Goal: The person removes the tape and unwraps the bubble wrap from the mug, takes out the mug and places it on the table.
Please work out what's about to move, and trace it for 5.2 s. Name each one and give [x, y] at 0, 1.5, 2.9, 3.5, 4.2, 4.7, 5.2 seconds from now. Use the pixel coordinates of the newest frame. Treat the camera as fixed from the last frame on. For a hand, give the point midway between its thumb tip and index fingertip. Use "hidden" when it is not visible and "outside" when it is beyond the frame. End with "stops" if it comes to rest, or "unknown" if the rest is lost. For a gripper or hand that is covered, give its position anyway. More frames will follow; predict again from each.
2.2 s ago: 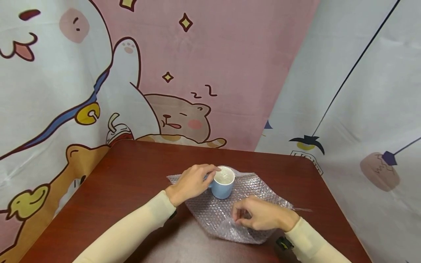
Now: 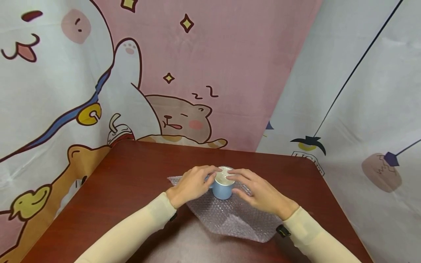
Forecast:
right hand: [235, 186] [229, 195] stops

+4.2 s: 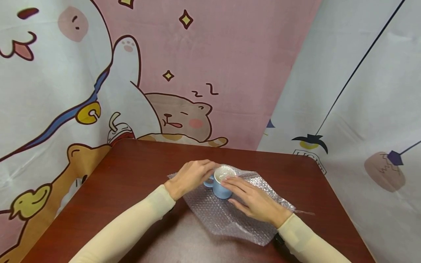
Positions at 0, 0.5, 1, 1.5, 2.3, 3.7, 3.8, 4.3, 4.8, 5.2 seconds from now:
left hand: [222, 169] [222, 167] [222, 168] [221, 163] [218, 156] [219, 162] [219, 163] [215, 164] [209, 168] [205, 174]

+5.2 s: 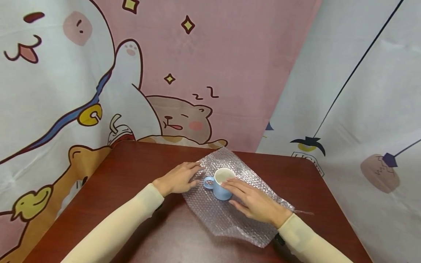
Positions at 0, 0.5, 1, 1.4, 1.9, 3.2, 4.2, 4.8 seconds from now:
left hand: [205, 175] [208, 186] unknown
right hand: [231, 195] [231, 194] [231, 194] [230, 194] [229, 191] [219, 185] [219, 185] [225, 181]

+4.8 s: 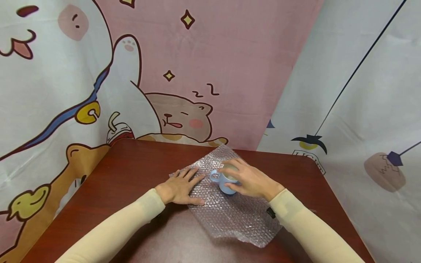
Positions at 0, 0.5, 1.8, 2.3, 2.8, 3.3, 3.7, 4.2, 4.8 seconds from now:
light blue mug: [228, 179] [236, 174] [261, 160] [268, 161] [271, 162] stops
right hand: [225, 180] [234, 174] [260, 156] [266, 157] stops

